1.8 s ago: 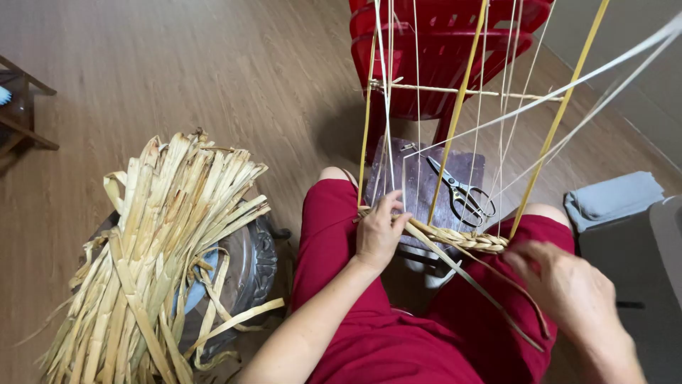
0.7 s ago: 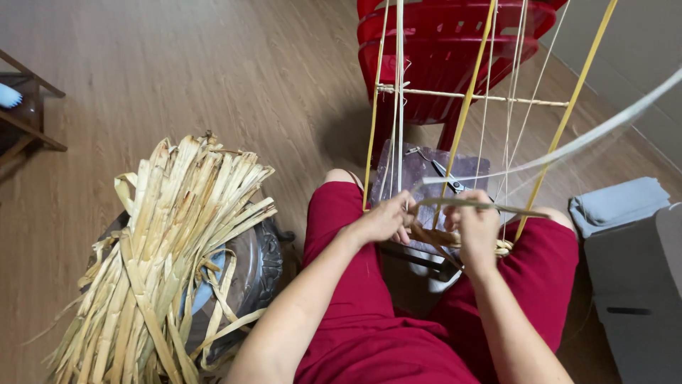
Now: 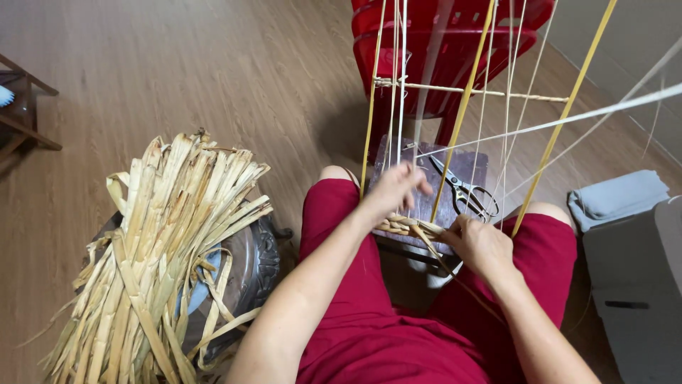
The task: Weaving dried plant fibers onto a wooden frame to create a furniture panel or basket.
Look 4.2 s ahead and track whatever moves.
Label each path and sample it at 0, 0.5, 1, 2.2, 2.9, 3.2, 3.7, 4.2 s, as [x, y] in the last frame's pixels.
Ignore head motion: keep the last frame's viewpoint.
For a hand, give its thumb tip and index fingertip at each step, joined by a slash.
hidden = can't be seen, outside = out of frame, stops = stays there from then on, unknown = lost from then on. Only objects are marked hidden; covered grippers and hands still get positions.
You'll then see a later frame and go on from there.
short greenish dried fiber strip: [439, 256] [440, 247] [447, 234] [449, 238] [464, 251] [468, 257] [450, 239] [488, 278]
short brown dried fiber strip: [474, 295] [480, 295] [443, 217] [445, 217] [502, 206] [509, 208] [517, 201] [528, 191]
long tan dried fiber strip: hidden hidden hidden hidden hidden [250, 186] [317, 226] [564, 227]
left hand: [420, 173]/[423, 178] [427, 216]/[419, 202] [432, 222]/[435, 217] [426, 218]/[430, 217] [264, 203]/[262, 195] [266, 195]/[261, 191] [442, 202]/[444, 179] [429, 232]/[423, 228]
right hand: [441, 236]/[458, 234] [453, 234]/[459, 231] [458, 209]/[463, 208] [465, 195]/[459, 183] [480, 234]/[471, 231] [481, 232]/[473, 227] [470, 222]/[479, 195] [680, 248]/[677, 247]

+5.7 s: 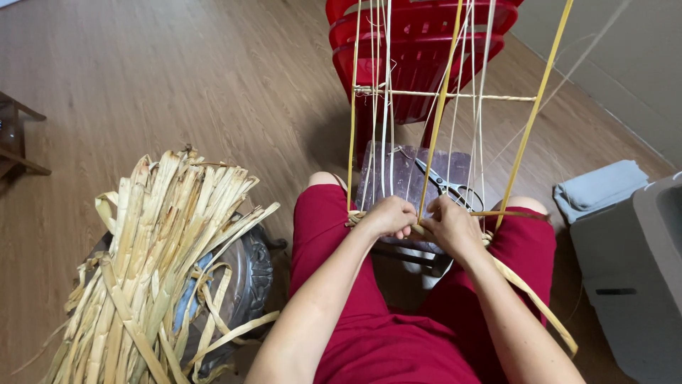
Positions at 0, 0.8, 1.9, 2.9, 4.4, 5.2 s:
short greenish dried fiber strip: hidden hidden [459, 212] [502, 251] [480, 275] hidden
short brown dried fiber strip: [506, 214] hidden [462, 292] hidden [478, 291] hidden
long tan dried fiber strip: [527, 293] [474, 312] [458, 309] [446, 246] [536, 123] [558, 258]
left hand: [413, 221]/[415, 228] [423, 221]/[425, 217] [437, 218]/[435, 221] [439, 225]/[441, 224] [447, 228]/[451, 226] [457, 209]/[452, 203]
right hand: [425, 221]/[432, 213] [446, 236]/[445, 224] [499, 223]/[490, 228] [451, 259]/[459, 256] [480, 231]/[477, 210] [464, 263]/[469, 251]

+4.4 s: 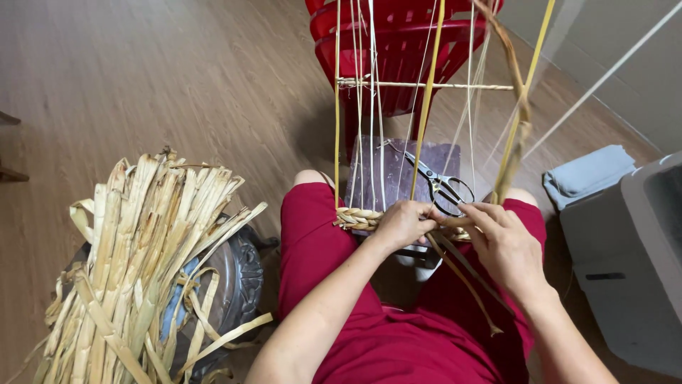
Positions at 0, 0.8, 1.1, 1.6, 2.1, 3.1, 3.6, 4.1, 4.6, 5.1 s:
short greenish dried fiber strip: [469, 269] hidden hidden [456, 196] hidden hidden [486, 251] [483, 253] [490, 253] hidden
short brown dried fiber strip: [467, 286] hidden hidden hidden hidden hidden [475, 261] [473, 268] [479, 266] hidden
long tan dried fiber strip: [520, 112] [546, 249] [555, 260] [468, 264] [478, 265] [513, 214] [506, 207] [527, 193] [541, 235] [521, 234]
left hand: [435, 223]/[439, 220] [443, 203]/[438, 197] [452, 233]/[447, 231] [435, 218]/[439, 213] [455, 221]/[460, 213] [453, 214]/[446, 210] [445, 211]/[448, 208] [460, 223]/[464, 222] [457, 213]/[455, 198] [462, 218]/[450, 208]
right hand: [467, 226]/[463, 204] [452, 258]/[458, 245] [474, 221]/[474, 213] [475, 212]/[471, 212] [473, 228]/[478, 226] [473, 233]/[467, 229] [516, 222]/[503, 213] [497, 227]/[496, 205] [545, 237]/[557, 230] [475, 249]/[478, 228]

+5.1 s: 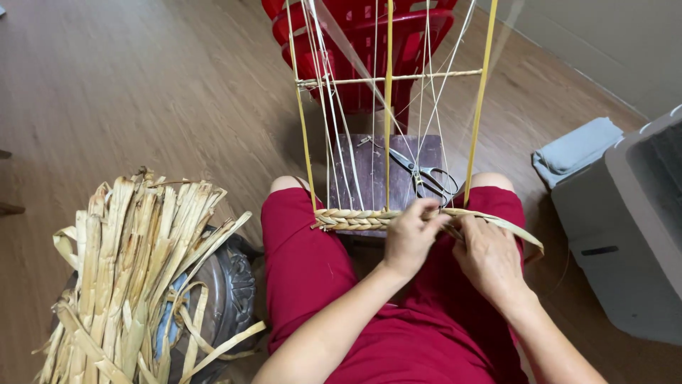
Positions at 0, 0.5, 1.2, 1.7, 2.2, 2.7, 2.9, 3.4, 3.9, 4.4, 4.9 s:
short brown dried fiber strip: hidden hidden [459, 197] [472, 189] hidden hidden hidden hidden hidden hidden hidden
long tan dried fiber strip: [503, 225] [465, 218] [481, 260] [476, 255] [487, 265] [466, 234] [466, 234] [470, 236] [466, 236] [494, 268] [493, 261]
wide pale dried fiber strip: hidden hidden hidden hidden hidden hidden hidden [211, 211] [313, 293] [449, 241] [469, 212]
left hand: [444, 212]/[431, 204] [460, 229]/[456, 225] [441, 209]/[445, 206] [452, 209]/[451, 209] [470, 218]/[471, 215] [461, 211]/[457, 210] [419, 200]/[417, 181] [242, 216]/[239, 213] [445, 218]/[446, 211] [459, 216]/[453, 210] [461, 212]/[458, 199]
right hand: [459, 242]/[460, 222] [476, 212]/[477, 203] [462, 212]/[462, 211] [472, 220]/[473, 216] [480, 230]/[486, 221] [472, 224]/[481, 219] [475, 224]/[480, 218] [477, 222]/[480, 217] [475, 226]/[477, 217] [566, 215]/[561, 214] [670, 267]/[662, 254]

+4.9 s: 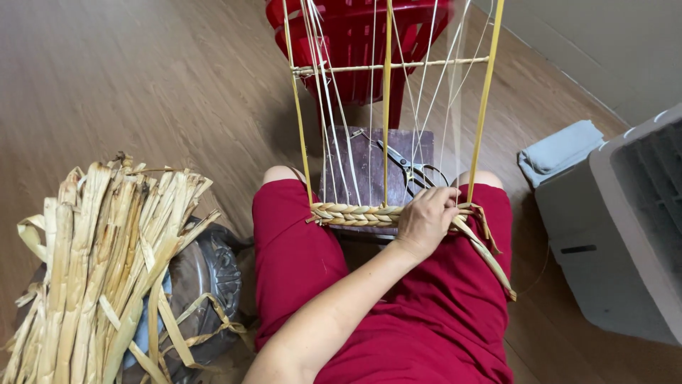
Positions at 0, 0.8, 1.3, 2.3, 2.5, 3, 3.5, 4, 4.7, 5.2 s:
long tan dried fiber strip: [488, 259] [481, 266] [466, 240] [479, 150] [478, 173] [519, 218] [540, 242] [465, 271] [481, 256] [470, 276]
wide pale dried fiber strip: [465, 209] [563, 251] [486, 225] [495, 242] [498, 250] [498, 249] [495, 258] [498, 262] [519, 165] [444, 168]
left hand: [458, 209]/[455, 196] [449, 228]/[447, 218] [463, 207]/[456, 199] [461, 202]/[457, 201] [462, 207]/[462, 205] [477, 209]/[465, 188] [472, 201]/[462, 193] [472, 203]/[463, 196] [456, 204]/[462, 201] [461, 188]/[444, 182]
right hand: [658, 268]/[651, 255] [465, 212]/[464, 198] [473, 262]/[484, 252] [483, 198]/[481, 171] [491, 193]/[485, 183] [525, 216]/[526, 210] [579, 229]/[564, 205] [473, 226]/[470, 234] [466, 204]/[475, 188] [479, 232]/[469, 200]

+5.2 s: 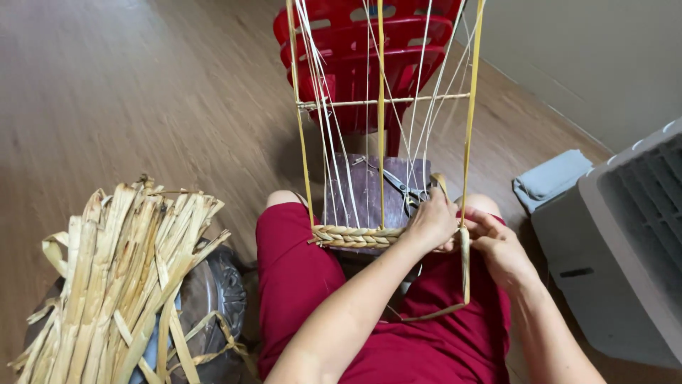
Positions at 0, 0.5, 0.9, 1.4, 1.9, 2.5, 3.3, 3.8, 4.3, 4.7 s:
long tan dried fiber strip: [466, 288] [442, 281] [434, 273] [432, 207] [426, 190] [433, 198] [427, 228] [357, 245] hidden hidden
wide pale dried fiber strip: [439, 183] [431, 186] [417, 184] [418, 243] [413, 256] [389, 256] [355, 279] [347, 302] [329, 267] [381, 158]
left hand: [455, 203]/[439, 197] [451, 231]/[433, 214] [432, 232]/[427, 229] [407, 259]/[418, 261] [381, 297]/[427, 300] [442, 215]/[440, 198] [423, 233]/[418, 213] [444, 254]/[428, 234] [421, 217]/[411, 222] [425, 212]/[432, 212]
right hand: [473, 245]/[463, 214] [457, 240]/[456, 213] [455, 240]/[457, 221] [447, 222]/[448, 214] [447, 220]/[448, 212] [453, 220]/[453, 215] [444, 223]/[445, 216] [459, 212]/[457, 205] [436, 230]/[430, 216] [437, 220]/[435, 217]

